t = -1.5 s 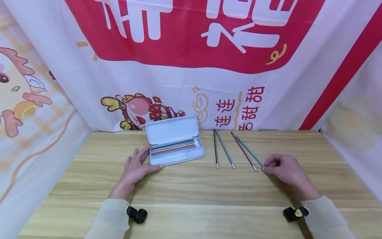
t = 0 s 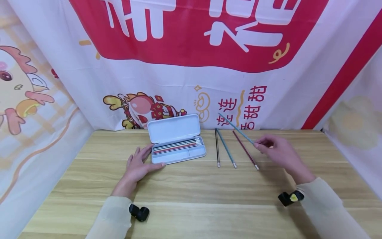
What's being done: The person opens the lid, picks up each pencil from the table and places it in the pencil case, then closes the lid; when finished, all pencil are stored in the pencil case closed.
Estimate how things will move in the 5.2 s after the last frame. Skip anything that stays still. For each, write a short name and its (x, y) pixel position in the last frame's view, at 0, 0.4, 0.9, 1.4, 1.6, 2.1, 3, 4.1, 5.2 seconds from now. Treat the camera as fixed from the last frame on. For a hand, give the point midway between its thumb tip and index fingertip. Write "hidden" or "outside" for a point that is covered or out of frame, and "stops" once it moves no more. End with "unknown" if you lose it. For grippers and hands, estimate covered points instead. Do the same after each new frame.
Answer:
teal pencil: (238, 130) (210, 129) (185, 139) (174, 148) (174, 148) (174, 148) hidden hidden hidden
right hand: (250, 144) (227, 139) (203, 140) (191, 145) (191, 145) (190, 144) (237, 139) (249, 163) (255, 166)

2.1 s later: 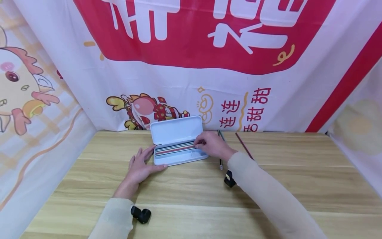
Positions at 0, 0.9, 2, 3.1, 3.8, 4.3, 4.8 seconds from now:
red pencil: (245, 146) (245, 146) (249, 150) (249, 150) (250, 143) (243, 139) (207, 142)
right hand: (193, 146) (240, 141) (252, 166) (258, 168) (262, 157) (255, 154) (228, 145)

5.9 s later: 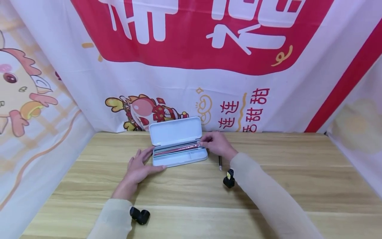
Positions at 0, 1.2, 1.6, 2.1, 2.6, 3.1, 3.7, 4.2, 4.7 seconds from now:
teal pencil: (231, 154) (231, 154) (231, 154) (231, 152) (230, 153) (230, 153) (236, 152) (241, 141) (233, 134)
right hand: (197, 144) (216, 150) (230, 160) (232, 165) (233, 168) (234, 167) (237, 163) (243, 155) (236, 139)

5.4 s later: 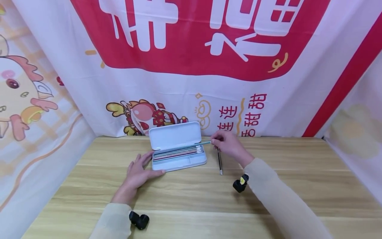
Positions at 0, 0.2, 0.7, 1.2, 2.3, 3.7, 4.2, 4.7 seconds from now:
teal pencil: (187, 147) (181, 148) (177, 149) (176, 151) hidden hidden hidden hidden
right hand: (208, 141) (203, 142) (196, 144) (195, 147) (206, 141) (220, 163) (218, 168) (220, 170)

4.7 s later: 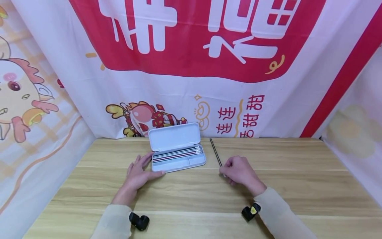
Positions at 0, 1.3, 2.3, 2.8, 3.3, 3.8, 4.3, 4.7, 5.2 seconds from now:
light blue pencil case: (177, 148) (177, 148) (177, 148) (177, 148) (177, 148) (177, 148) (177, 148) (177, 149) (177, 156)
black striped pencil: (217, 156) (201, 141) (176, 150) (176, 151) (175, 151) (174, 151) hidden hidden hidden
right hand: (219, 170) (218, 149) (192, 145) (191, 146) (191, 148) (192, 146) (194, 133) (195, 131) (197, 139)

